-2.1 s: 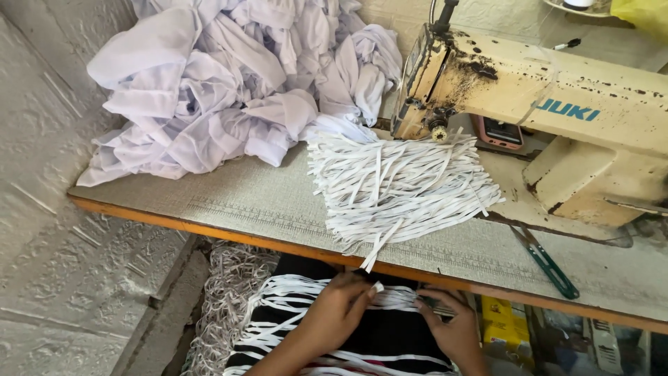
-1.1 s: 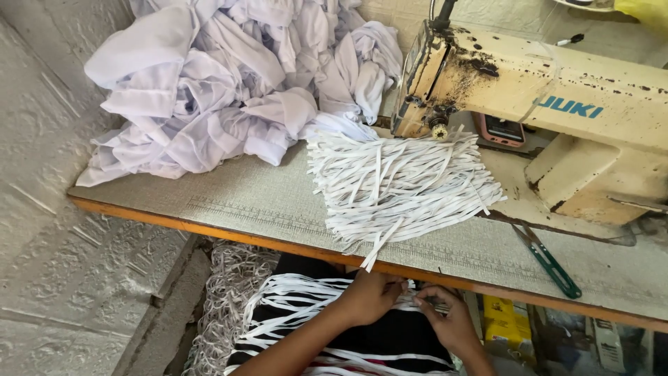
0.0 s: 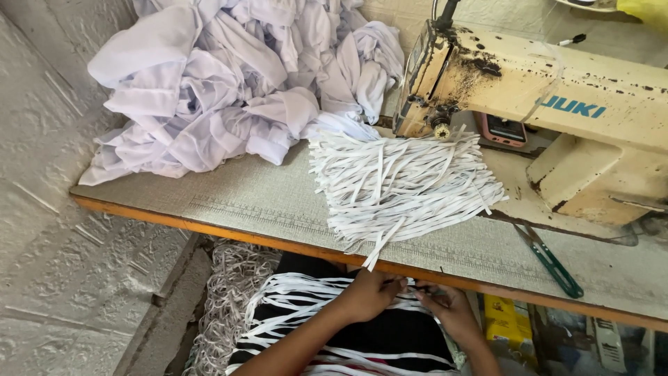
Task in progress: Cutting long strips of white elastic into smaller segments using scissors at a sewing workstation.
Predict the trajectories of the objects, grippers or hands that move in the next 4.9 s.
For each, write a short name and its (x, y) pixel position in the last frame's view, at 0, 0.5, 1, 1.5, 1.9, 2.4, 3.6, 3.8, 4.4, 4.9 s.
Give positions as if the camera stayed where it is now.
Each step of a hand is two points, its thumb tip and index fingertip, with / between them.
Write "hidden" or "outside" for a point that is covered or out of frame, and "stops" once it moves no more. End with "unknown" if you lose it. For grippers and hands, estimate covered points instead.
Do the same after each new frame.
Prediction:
bunch of long white elastic strips: (407, 287) (407, 287) (407, 287) (426, 301) (423, 307) (416, 303) (409, 306) (409, 305) (413, 289) (265, 220)
left hand: (404, 281)/(407, 289) (401, 281)/(407, 290) (399, 277)/(406, 288) (423, 300)/(424, 314) (421, 308)/(413, 325) (411, 303)/(408, 321) (403, 313)/(413, 325) (401, 307)/(399, 331) (407, 300)/(406, 315) (237, 245)/(250, 242)
right hand: (416, 297)/(414, 286) (414, 299)/(415, 290) (420, 295)/(418, 292) (435, 312)/(430, 313) (432, 310)/(432, 311) (428, 310)/(422, 294) (416, 306)/(409, 298) (420, 304)/(406, 293) (410, 292)/(405, 289) (398, 323)/(403, 285)

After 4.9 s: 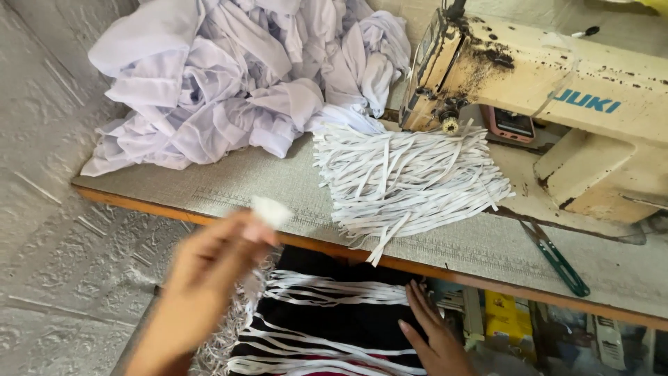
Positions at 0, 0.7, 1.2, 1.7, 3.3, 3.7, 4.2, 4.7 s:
bunch of long white elastic strips: (268, 213) (367, 285) (421, 297) (421, 292) (156, 283) (189, 251) (304, 264) (390, 301)
left hand: (240, 239)/(254, 236) (359, 293)/(365, 307) (415, 304)/(417, 313) (415, 301)/(417, 312) (134, 241)/(132, 233) (183, 271)/(182, 269) (303, 275)/(314, 287) (384, 309)/(396, 319)
right hand: (401, 318)/(406, 280) (433, 298)/(427, 281) (446, 326)/(439, 308) (471, 335)/(465, 322) (414, 314)/(417, 284) (447, 303)/(434, 288) (444, 316)/(439, 297) (461, 325)/(459, 311)

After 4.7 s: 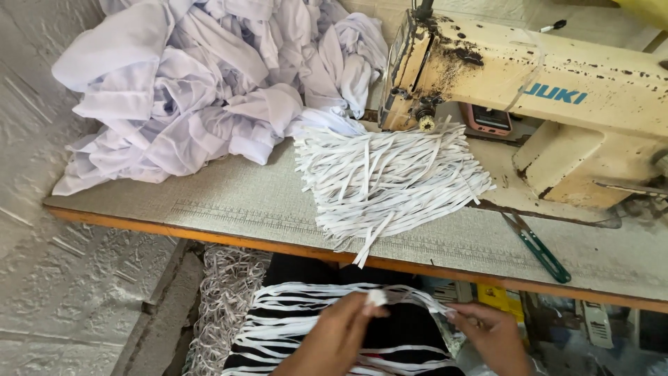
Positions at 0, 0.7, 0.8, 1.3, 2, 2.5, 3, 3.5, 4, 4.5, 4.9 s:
bunch of long white elastic strips: (376, 299) (425, 303) (419, 299) (421, 288) (423, 294) (333, 267) (304, 274) (291, 268) (383, 315) (378, 317) (390, 307)
left hand: (369, 307)/(383, 316) (422, 306)/(421, 320) (416, 303)/(420, 315) (417, 288)/(420, 304) (421, 299)/(420, 312) (329, 271)/(330, 291) (303, 277)/(298, 299) (291, 278)/(291, 289) (382, 320)/(380, 335) (376, 321)/(377, 334) (384, 313)/(387, 324)
right hand: (449, 317)/(446, 304) (434, 326)/(428, 314) (432, 327)/(422, 310) (432, 304)/(429, 295) (431, 297)/(428, 284) (473, 334)/(459, 325) (413, 324)/(409, 313) (409, 324)/(404, 320) (389, 335)/(382, 333) (398, 322)/(391, 323) (410, 329)/(415, 331)

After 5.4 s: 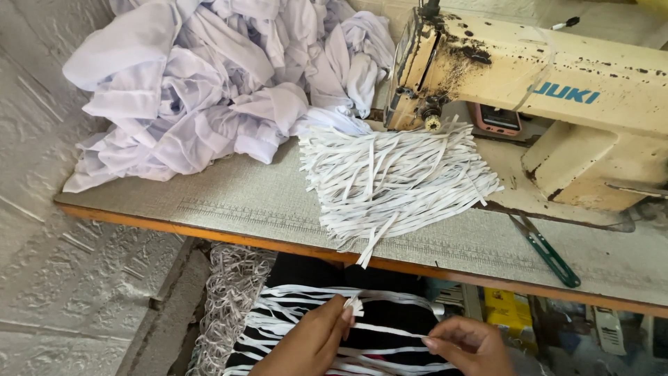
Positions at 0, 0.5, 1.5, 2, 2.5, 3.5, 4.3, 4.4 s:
bunch of long white elastic strips: (354, 307) (374, 309) (357, 302) (353, 297) (377, 290) (390, 321) (388, 327) (389, 326)
left hand: (351, 311)/(343, 330) (372, 312)/(370, 330) (355, 309)/(359, 326) (352, 299)/(356, 319) (374, 296)/(376, 310) (393, 319)/(396, 331) (388, 325)/(392, 344) (392, 330)/(394, 343)
right hand: (425, 342)/(424, 340) (374, 344)/(369, 339) (396, 298)/(393, 295) (390, 305)/(394, 306) (395, 318)/(391, 317) (391, 314)/(386, 307) (392, 325)/(384, 319) (393, 325)/(386, 318)

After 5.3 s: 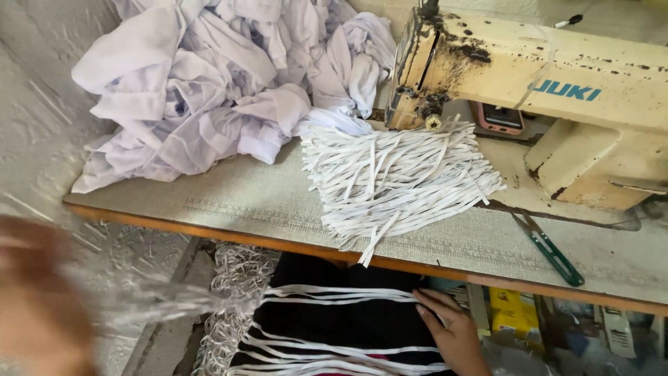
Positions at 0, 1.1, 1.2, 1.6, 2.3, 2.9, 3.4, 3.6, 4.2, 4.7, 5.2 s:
bunch of long white elastic strips: (157, 303) (295, 269) (297, 269) (356, 300) (383, 315) (377, 292) (372, 287) (378, 286) (386, 304) (398, 298) (401, 316)
left hand: (103, 267)/(109, 247) (294, 272)/(299, 287) (295, 274)/(301, 289) (346, 304)/(348, 299) (380, 323)/(382, 312) (375, 297)/(374, 316) (368, 292)/(376, 313) (372, 292)/(382, 307) (380, 309)/(392, 322) (395, 306)/(398, 317) (400, 317)/(402, 337)
right hand: (419, 311)/(412, 290) (431, 309)/(430, 300) (421, 308)/(420, 301) (419, 308)/(418, 306) (416, 318)/(419, 302) (417, 300)/(419, 295) (427, 312)/(431, 299) (410, 341)/(410, 330) (405, 325)/(415, 317) (398, 338)/(396, 329) (403, 327)/(402, 299)

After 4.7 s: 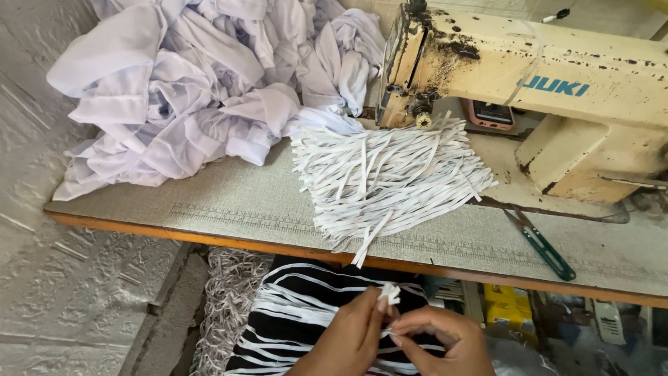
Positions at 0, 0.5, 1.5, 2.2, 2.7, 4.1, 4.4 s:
bunch of long white elastic strips: (389, 296) (393, 314) (393, 324) (391, 308) (382, 301) (364, 292) (369, 291)
left hand: (386, 304)/(390, 315) (392, 314)/(394, 334) (383, 334)/(386, 346) (383, 321)/(382, 333) (379, 312)/(379, 323) (363, 301)/(363, 318) (366, 298)/(373, 314)
right hand: (390, 335)/(388, 326) (395, 324)/(393, 296) (394, 319)/(388, 320) (397, 321)/(397, 300) (387, 315)/(390, 310) (410, 302)/(408, 295) (415, 299)/(418, 279)

